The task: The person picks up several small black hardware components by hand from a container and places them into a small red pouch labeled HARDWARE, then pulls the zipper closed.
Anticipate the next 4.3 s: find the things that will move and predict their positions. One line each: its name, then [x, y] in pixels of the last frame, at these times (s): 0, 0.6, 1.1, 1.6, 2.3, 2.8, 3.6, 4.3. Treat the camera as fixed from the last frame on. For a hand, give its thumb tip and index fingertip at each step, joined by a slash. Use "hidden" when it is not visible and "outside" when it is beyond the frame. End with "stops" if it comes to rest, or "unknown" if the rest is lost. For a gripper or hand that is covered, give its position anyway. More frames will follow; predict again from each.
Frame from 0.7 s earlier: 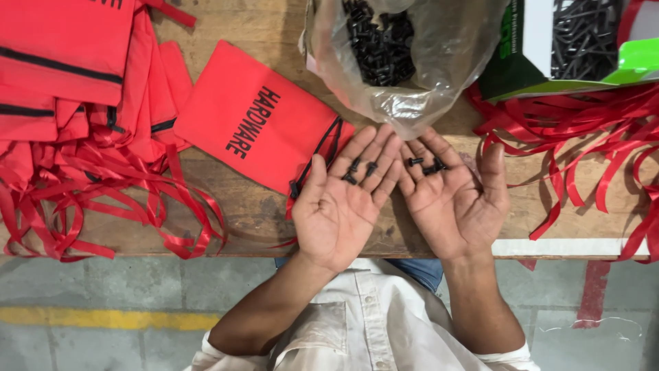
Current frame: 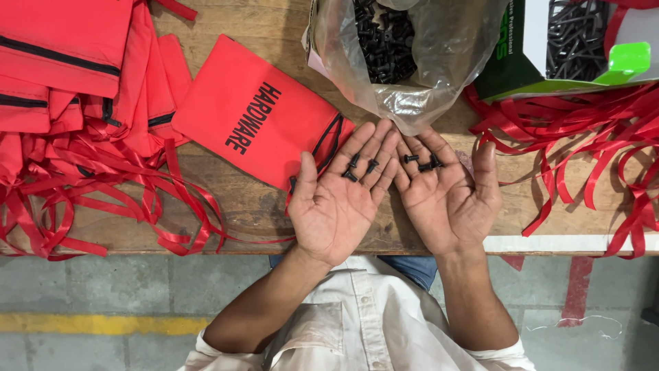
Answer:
red HARDWARE zipper pouch: [262, 114] [262, 114] [262, 114] [262, 114] [262, 114] [263, 131] [311, 141] [326, 143]
bunch of small black screws: [424, 163] [426, 162] [422, 165] [416, 169] [391, 177] [380, 180] [356, 188] [371, 182]
right hand: [494, 144]/[417, 128] [494, 145]/[417, 128] [490, 145]/[416, 127] [474, 148]/[411, 139] [443, 150]/[378, 145] [432, 146]/[363, 148] [402, 153]/[354, 160] [406, 144]/[353, 143]

